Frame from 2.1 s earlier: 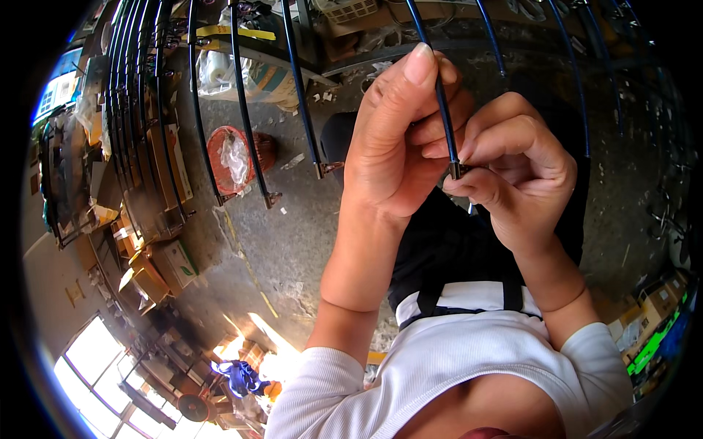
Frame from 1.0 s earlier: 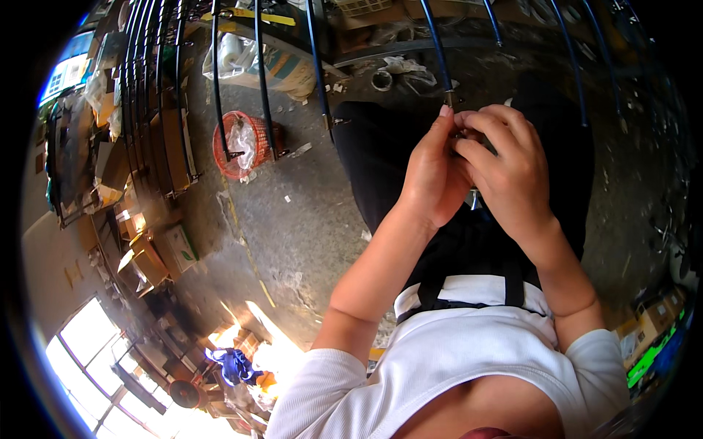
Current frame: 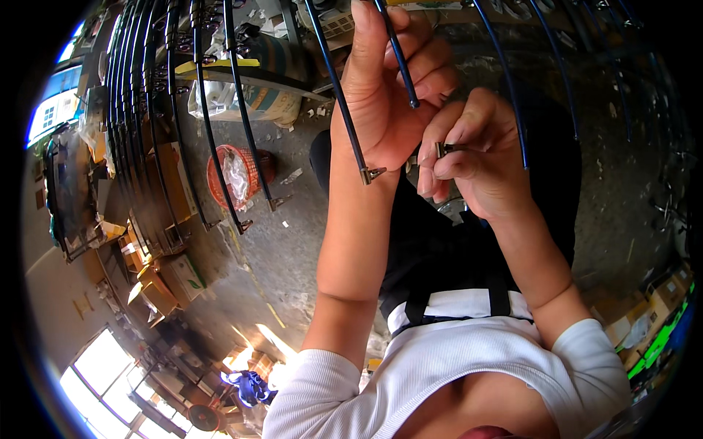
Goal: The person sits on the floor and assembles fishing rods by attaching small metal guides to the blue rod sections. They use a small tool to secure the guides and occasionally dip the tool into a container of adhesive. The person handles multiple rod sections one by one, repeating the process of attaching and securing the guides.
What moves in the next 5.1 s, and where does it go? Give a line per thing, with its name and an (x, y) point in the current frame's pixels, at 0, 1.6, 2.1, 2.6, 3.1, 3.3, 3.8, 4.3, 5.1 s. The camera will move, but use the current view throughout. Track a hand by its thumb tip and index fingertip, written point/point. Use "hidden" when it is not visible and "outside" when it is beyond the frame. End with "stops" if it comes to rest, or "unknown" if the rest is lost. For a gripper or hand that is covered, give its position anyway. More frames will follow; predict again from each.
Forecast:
blue fishing rod: (395, 46) (404, 67) (396, 54) (357, 41) stops
blue fishing rod: (509, 79) (509, 79) (509, 79) (509, 79) (509, 79) (491, 88) (496, 92) (495, 94) (451, 67)
small metal tip guide: (444, 149) (430, 144) (359, 100) stops
small metal tip guide: hidden hidden hidden hidden (508, 179) (521, 180) (510, 183) (507, 175) (460, 131)
left hand: (330, 13)/(396, 11) (357, 30)/(414, 49) (349, 49)/(414, 48) (439, 137)/(472, 141) (444, 109)/(474, 124) (409, 62)/(477, 78) (449, 50)/(497, 76) (462, 54)/(501, 87) (447, 119)/(483, 126)
right hand: (434, 163)/(464, 138) (423, 153)/(447, 127) (434, 145)/(438, 120) (464, 183)/(465, 170) (498, 191)/(518, 180) (513, 197)/(539, 176) (497, 210)/(528, 178) (491, 196)/(523, 170) (480, 174)/(482, 160)

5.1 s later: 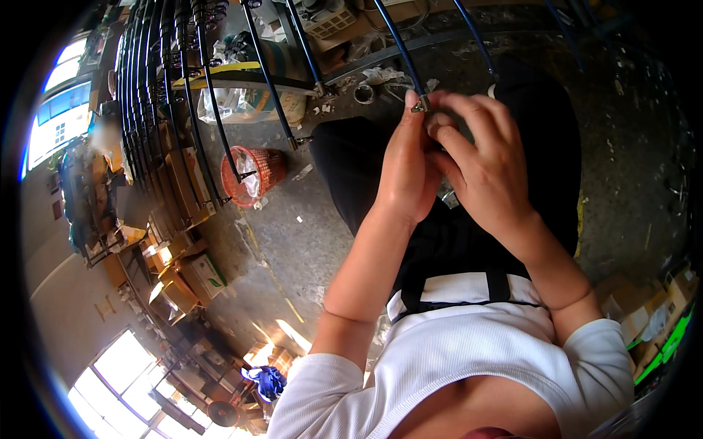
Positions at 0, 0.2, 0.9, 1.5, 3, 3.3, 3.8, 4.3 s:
blue fishing rod: (476, 33) (476, 33) (476, 33) (452, 26) outside stops
small metal tip guide: hidden hidden (479, 140) (484, 104) (440, 93) stops
left hand: (406, 96)/(449, 98) (424, 107)/(465, 113) (422, 49)/(461, 66) outside/(458, 22) (439, 73)/(460, 75) (458, 84)/(475, 88) (471, 83)/(497, 93) (479, 51)/(505, 60)
right hand: (448, 145)/(447, 131) (468, 149)/(466, 146) (486, 143)/(501, 128) (485, 105)/(507, 87) (469, 126)/(470, 103) (492, 130)/(492, 121) (505, 129)/(507, 122) (546, 131)/(550, 118)

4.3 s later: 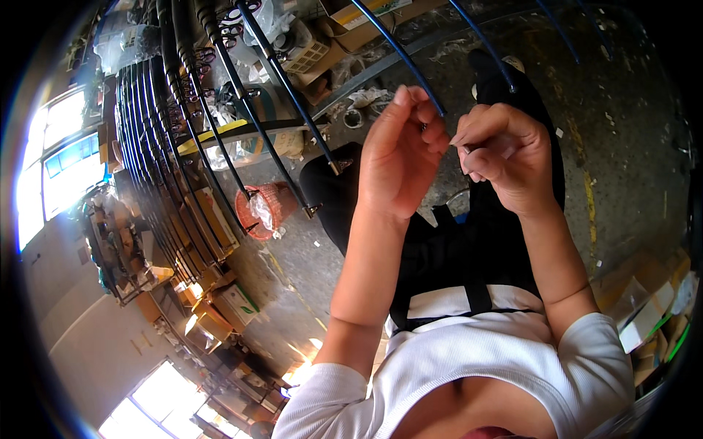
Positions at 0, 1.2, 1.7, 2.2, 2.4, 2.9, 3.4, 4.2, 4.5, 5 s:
blue fishing rod: (403, 55) (401, 68) (406, 66) (387, 58) stops
blue fishing rod: (485, 42) (485, 42) (485, 42) (485, 42) (485, 42) (485, 42) (440, 41) (451, 44) (448, 44) (427, 40)
small metal tip guide: (468, 149) (452, 144) (453, 133) (426, 120) stops
small metal tip guide: hidden hidden hidden hidden hidden hidden (508, 141) (499, 129) (500, 125) (483, 103)
left hand: (391, 93)/(423, 92) (350, 45)/(405, 52) (358, 50)/(414, 60) (372, 75)/(424, 67) (409, 106)/(447, 102) (429, 98)/(468, 100) (398, 41)/(451, 49) (399, 6)/(455, 29) (400, 8)/(455, 37) (373, 17)/(446, 21)
right hand: (465, 164)/(470, 148) (446, 169)/(461, 132) (457, 149)/(458, 117) (444, 133)/(449, 102) (461, 146)/(460, 133) (474, 148)/(477, 140) (508, 152)/(525, 131) (494, 150)/(522, 116) (498, 144)/(522, 114) (511, 103)/(513, 83)

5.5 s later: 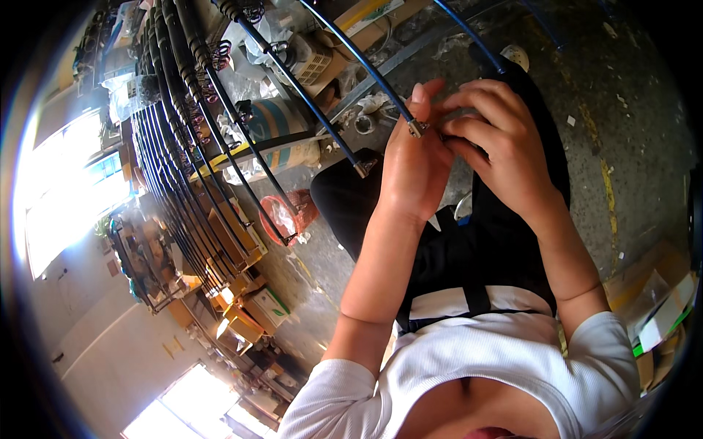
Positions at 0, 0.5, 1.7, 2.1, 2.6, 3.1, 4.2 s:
blue fishing rod: (472, 33) (432, 28) (427, 34) (427, 35) (427, 39) (426, 42) (391, 24)
small metal tip guide: hidden (487, 131) (487, 134) (479, 145) (479, 148) (475, 142) (439, 86)
left hand: (409, 91)/(447, 87) (364, 21)/(434, 17) (376, 7)/(432, 6) (375, 5)/(433, 7) (377, 8)/(431, 4) (383, 14)/(435, 18) (407, 107)/(423, 110)
right hand: (464, 141)/(460, 130) (492, 137)/(501, 116) (499, 128)/(502, 104) (500, 136)/(499, 109) (501, 139)/(501, 106) (514, 122)/(511, 87) (644, 297)/(585, 298)

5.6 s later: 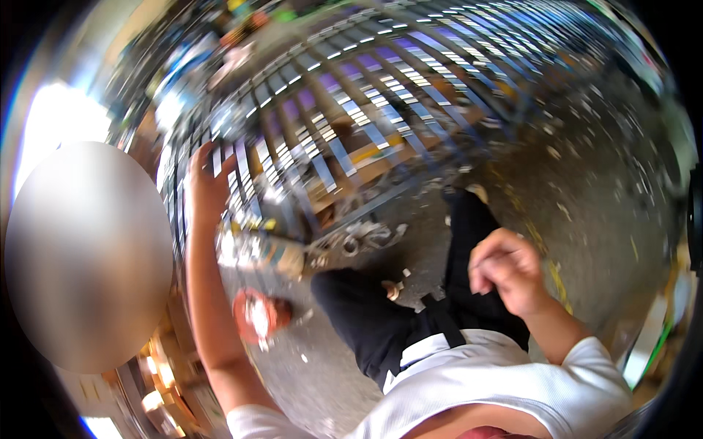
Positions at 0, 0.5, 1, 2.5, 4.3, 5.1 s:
clear plastic bag of guides: (226, 121) (234, 123) (206, 90) (384, 346) (409, 332) (384, 332)
left hand: (229, 162)/(216, 145) (221, 134)/(220, 130) (176, 109)/(183, 111) (405, 349)/(380, 332) (413, 340)/(402, 330) (387, 342)/(389, 332)
right hand: (488, 264)/(480, 262) (498, 268)/(492, 270) (479, 283)/(470, 280) (386, 337)/(389, 334) (412, 333)/(400, 333) (442, 306)/(432, 305)

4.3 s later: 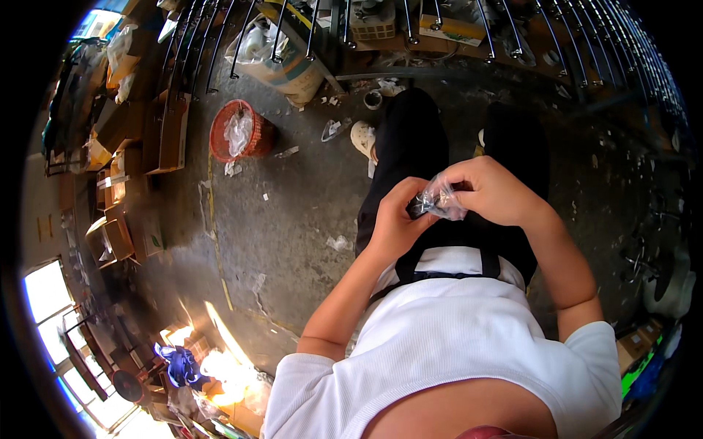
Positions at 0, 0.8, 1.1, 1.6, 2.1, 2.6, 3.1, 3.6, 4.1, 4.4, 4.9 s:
clear plastic bag of guides: (436, 201) (429, 178) (472, 21) outside outside hidden hidden hidden hidden hidden hidden
handful of small metal guides: hidden (536, 177) (524, 206) (534, 201) (518, 170) (513, 193) (539, 174) hidden hidden hidden (567, 145)
left hand: (438, 212)/(434, 193) (437, 190)/(442, 179) (448, 1)/(452, 5) outside outside (439, 138)/(482, 129) (518, 139)/(544, 140) (507, 126)/(527, 137) (526, 142)/(542, 146) (551, 139)/(565, 150) (559, 123)/(569, 128)
right hand: (452, 200)/(436, 194) (540, 177)/(528, 169) (527, 207)/(520, 200) (536, 204)/(531, 197) (523, 171)/(510, 168) (521, 194)/(508, 188) (552, 186)/(549, 162) (533, 166)/(530, 152) (538, 173)/(540, 166) (557, 177)/(562, 164) (574, 156)/(581, 147)

